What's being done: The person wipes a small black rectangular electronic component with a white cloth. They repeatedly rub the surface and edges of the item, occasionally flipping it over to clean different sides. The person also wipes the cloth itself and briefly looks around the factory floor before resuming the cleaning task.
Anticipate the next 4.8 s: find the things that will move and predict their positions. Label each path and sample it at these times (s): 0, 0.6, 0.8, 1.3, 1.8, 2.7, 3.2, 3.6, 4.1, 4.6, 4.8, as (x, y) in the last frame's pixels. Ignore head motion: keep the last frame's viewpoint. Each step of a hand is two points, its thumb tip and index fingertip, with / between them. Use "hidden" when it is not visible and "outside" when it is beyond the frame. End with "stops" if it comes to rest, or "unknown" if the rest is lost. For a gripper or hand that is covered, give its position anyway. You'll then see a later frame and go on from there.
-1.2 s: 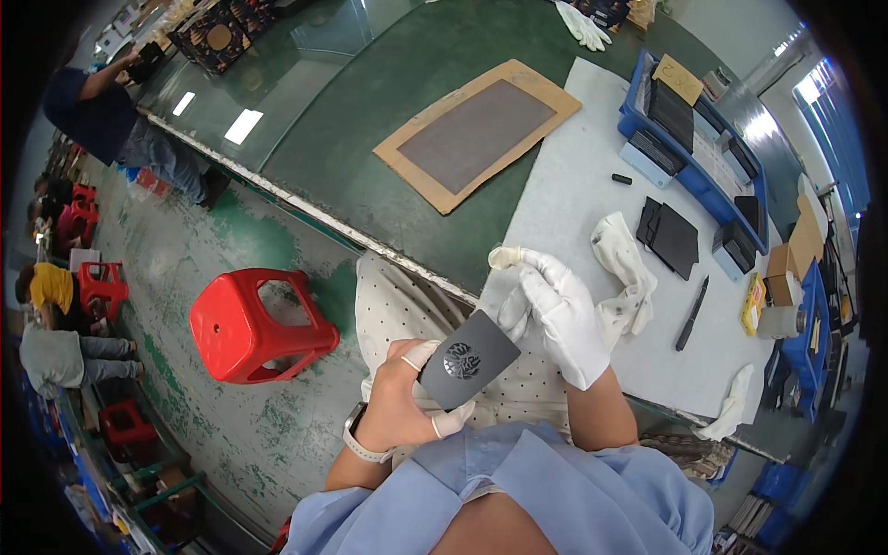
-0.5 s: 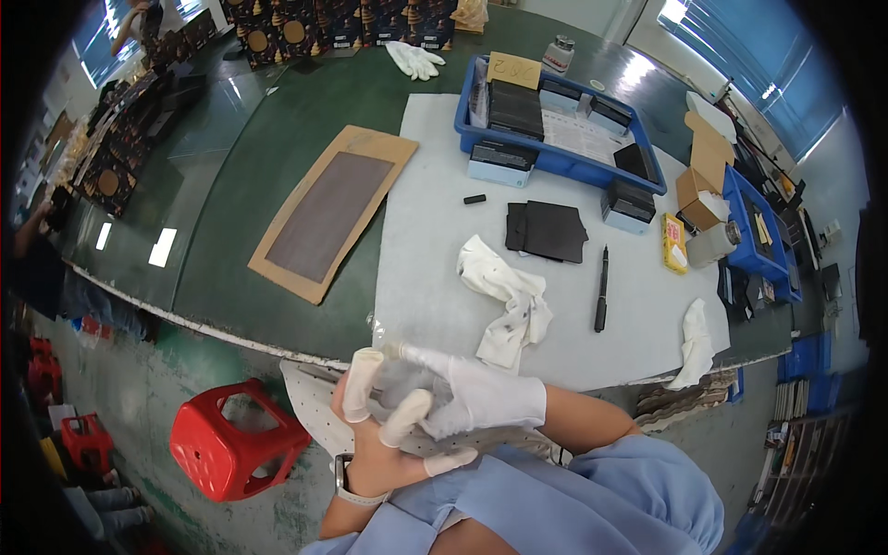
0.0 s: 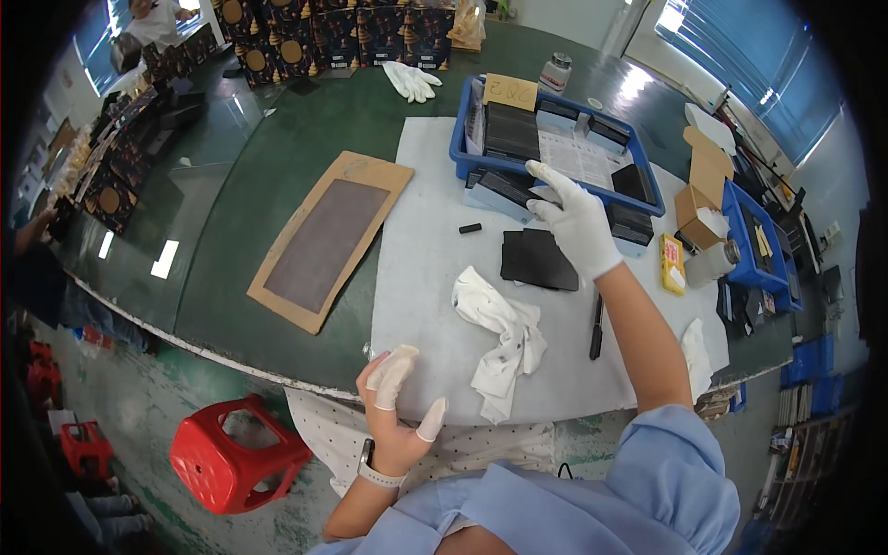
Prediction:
small black rectangular card: hidden hidden hidden (411, 385) (398, 399) (387, 368) (373, 347) (428, 396) (472, 405) (451, 371) (450, 370)
stained white wiping cloth: (505, 337) (505, 337) (505, 337) (505, 337) (504, 329) (501, 381) (487, 370) (519, 354) (541, 362) (743, 312) (739, 301)
left hand: (445, 403)/(410, 361) (433, 402)/(417, 372) (434, 401)/(416, 369) (417, 384)/(399, 336) (407, 380)/(408, 350) (442, 380)/(431, 343) (428, 352)/(410, 314) (473, 381)/(449, 342) (509, 411)/(499, 373) (466, 373)/(445, 325) (470, 379)/(441, 328)
right hand: (533, 205)/(530, 167) (507, 201)/(512, 165) (506, 204)/(508, 162) (494, 347)/(487, 305) (517, 283)/(515, 282) (498, 367)/(498, 367) (488, 359)/(497, 351) (540, 307)/(489, 307) (534, 344)/(527, 316) (743, 266)/(738, 259) (736, 253)/(732, 252)

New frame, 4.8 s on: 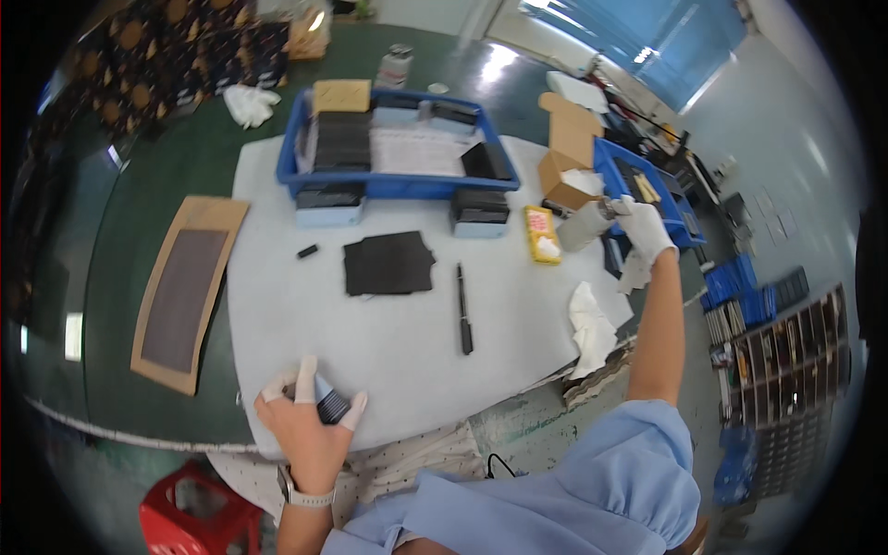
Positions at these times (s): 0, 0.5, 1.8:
stained white wiping cloth: (633, 257) (645, 255) (495, 321)
left hand: (353, 402)/(306, 360) (374, 409)/(298, 358) (380, 408)/(310, 372)
right hand: (619, 211)/(615, 211) (638, 211)/(631, 203) (491, 321)/(476, 307)

